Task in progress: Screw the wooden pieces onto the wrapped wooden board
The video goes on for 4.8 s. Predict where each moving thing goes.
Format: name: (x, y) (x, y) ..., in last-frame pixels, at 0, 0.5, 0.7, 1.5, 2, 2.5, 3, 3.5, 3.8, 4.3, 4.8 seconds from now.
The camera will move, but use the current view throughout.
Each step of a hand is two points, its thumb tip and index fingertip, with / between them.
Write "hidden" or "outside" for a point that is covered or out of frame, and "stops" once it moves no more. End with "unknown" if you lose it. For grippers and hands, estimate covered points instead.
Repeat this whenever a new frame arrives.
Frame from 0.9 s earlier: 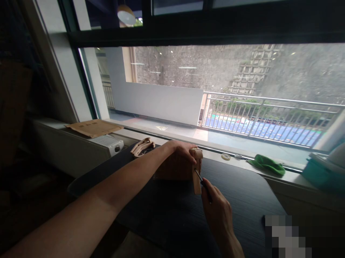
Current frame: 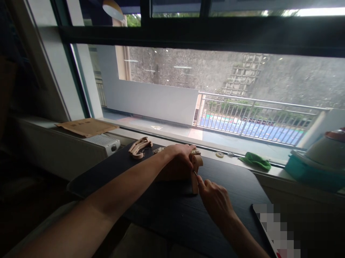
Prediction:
right hand: (208, 188)/(197, 179) (200, 182)/(197, 179) (200, 182)/(198, 183) (200, 178)/(198, 178) (201, 181)/(196, 183) (203, 181)/(201, 174) (201, 181)/(197, 180) (204, 181)/(202, 174) (205, 183)/(201, 180) (207, 184)/(199, 181) (202, 180)/(202, 180)

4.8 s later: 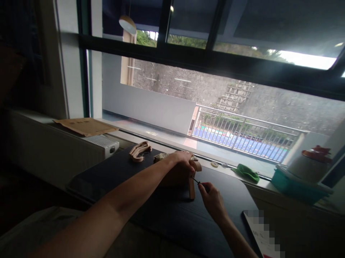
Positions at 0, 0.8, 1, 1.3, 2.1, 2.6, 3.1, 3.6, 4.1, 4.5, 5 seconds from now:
right hand: (201, 185)/(200, 185) (201, 186)/(200, 182) (202, 188)/(197, 189) (202, 182)/(200, 186) (205, 186)/(201, 190) (204, 188)/(201, 186) (202, 193)/(198, 185) (202, 193)/(198, 185) (202, 190)/(199, 185) stops

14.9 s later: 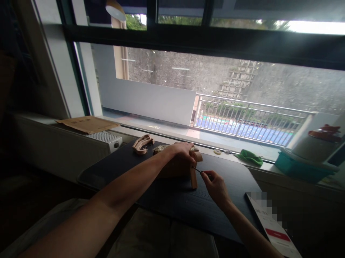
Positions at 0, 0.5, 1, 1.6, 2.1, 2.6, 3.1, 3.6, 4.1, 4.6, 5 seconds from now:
black-handled screwdriver: (202, 173) (200, 173) (200, 177) (200, 182) (201, 182) (202, 182) (205, 176) (206, 177) (201, 170) (196, 176) (199, 176)
left hand: (194, 164)/(194, 150) (194, 164)/(194, 150) (192, 164)/(194, 149) (190, 159)/(196, 148) (192, 158)/(193, 148) (193, 158)/(194, 149) (193, 159)/(194, 149) (191, 162)/(194, 148) (188, 161)/(196, 148) stops

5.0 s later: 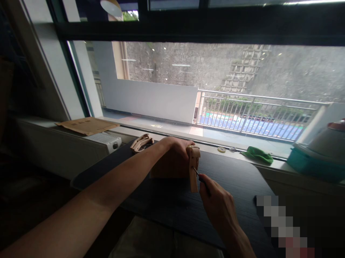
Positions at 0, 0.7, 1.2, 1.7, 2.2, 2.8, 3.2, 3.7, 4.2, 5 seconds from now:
curved wooden piece: (193, 171) (193, 172) (194, 177) stops
left hand: (187, 162)/(199, 149) (187, 163)/(197, 150) (195, 165)/(197, 152) stops
right hand: (203, 184)/(198, 176) (202, 183)/(197, 174) (206, 187)/(197, 179) (206, 184)/(200, 181) (201, 180)/(201, 182) (200, 177)/(199, 177) (199, 181)/(195, 178) (202, 186)/(193, 177) (197, 179)/(194, 175) (197, 184)/(192, 178)

